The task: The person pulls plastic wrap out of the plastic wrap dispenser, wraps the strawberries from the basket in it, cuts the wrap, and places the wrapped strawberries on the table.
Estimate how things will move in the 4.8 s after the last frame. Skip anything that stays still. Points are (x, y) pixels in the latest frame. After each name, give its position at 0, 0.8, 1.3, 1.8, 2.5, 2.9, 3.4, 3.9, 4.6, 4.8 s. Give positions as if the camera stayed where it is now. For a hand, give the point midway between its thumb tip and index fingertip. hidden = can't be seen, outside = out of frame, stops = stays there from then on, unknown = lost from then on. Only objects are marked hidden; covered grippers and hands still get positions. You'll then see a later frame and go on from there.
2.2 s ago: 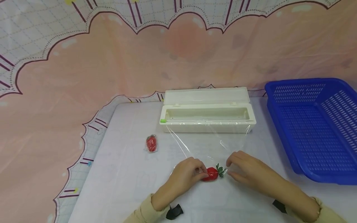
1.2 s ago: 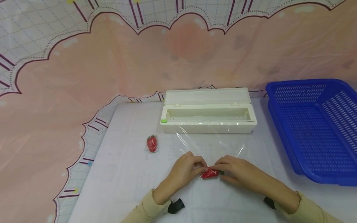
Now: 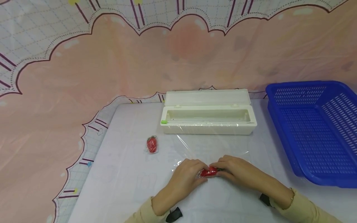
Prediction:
red strawberry with green leaves: (210, 172) (209, 171) (210, 169) (209, 167) (207, 164) (207, 163) (207, 161) (207, 159) (207, 154) (207, 153)
clear plastic wrap sheet: (210, 149) (209, 148) (210, 147) (209, 146) (209, 145) (209, 144) (209, 143) (209, 141) stops
left hand: (204, 174) (205, 173) (203, 171) (202, 167) (201, 162) (202, 164) (203, 162) (202, 159) (201, 154) (201, 152)
right hand: (208, 172) (208, 170) (208, 169) (208, 167) (208, 164) (206, 163) (207, 162) (208, 160) (206, 155) (206, 153)

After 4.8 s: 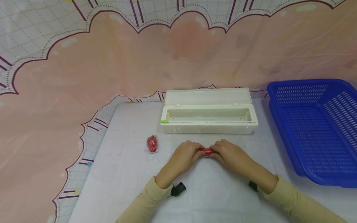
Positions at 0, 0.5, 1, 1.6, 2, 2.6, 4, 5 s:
red strawberry with green leaves: (208, 152) (208, 149) (208, 148) (206, 146) stops
left hand: (201, 152) (200, 148) (200, 146) (203, 147) (202, 145) (203, 144) (200, 145) (199, 145)
right hand: (207, 153) (207, 150) (206, 148) (205, 145) (206, 144) (206, 143) (176, 124) (159, 123)

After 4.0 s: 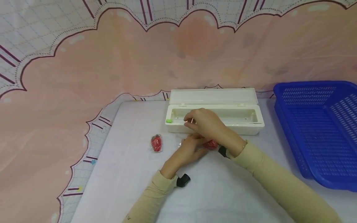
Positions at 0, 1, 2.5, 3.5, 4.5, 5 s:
green slide cutter: (169, 121) (168, 122) (185, 121) (185, 122) (214, 122) (233, 123)
left hand: (205, 145) (204, 146) (199, 134) (191, 129) stops
right hand: (181, 123) (164, 122) (181, 122) (183, 122) (212, 123) (230, 124)

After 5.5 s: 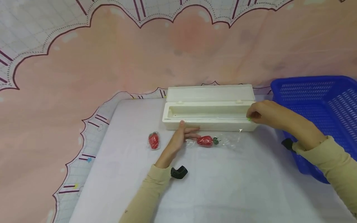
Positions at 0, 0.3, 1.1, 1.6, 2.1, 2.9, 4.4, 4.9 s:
red strawberry with green leaves: (206, 141) (206, 141) (206, 141) (206, 141) (207, 142) (206, 144) (208, 149) (208, 151)
clear plastic wrap sheet: (212, 139) (212, 139) (212, 140) (212, 140) (210, 140) (207, 142) (209, 144) (210, 146)
left hand: (188, 124) (187, 124) (189, 126) (193, 129) (199, 139) (201, 144) (202, 150) (201, 152)
right hand: (244, 120) (249, 120) (244, 119) (228, 127) (212, 141) (208, 145) (208, 150) (209, 152)

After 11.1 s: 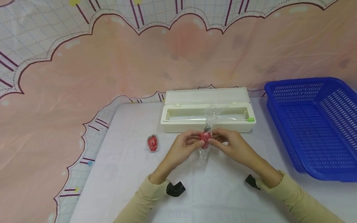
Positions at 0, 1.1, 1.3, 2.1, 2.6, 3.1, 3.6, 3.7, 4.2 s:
red strawberry with green leaves: (206, 138) (209, 140) (211, 141) (213, 142) (213, 141) (210, 136) (208, 134) stops
left hand: (200, 138) (204, 141) (206, 143) (208, 145) (208, 143) (205, 139) (202, 136) stops
right hand: (204, 139) (207, 132) (206, 130) (208, 129) (210, 127) (207, 132) (206, 135) (207, 134) (203, 139)

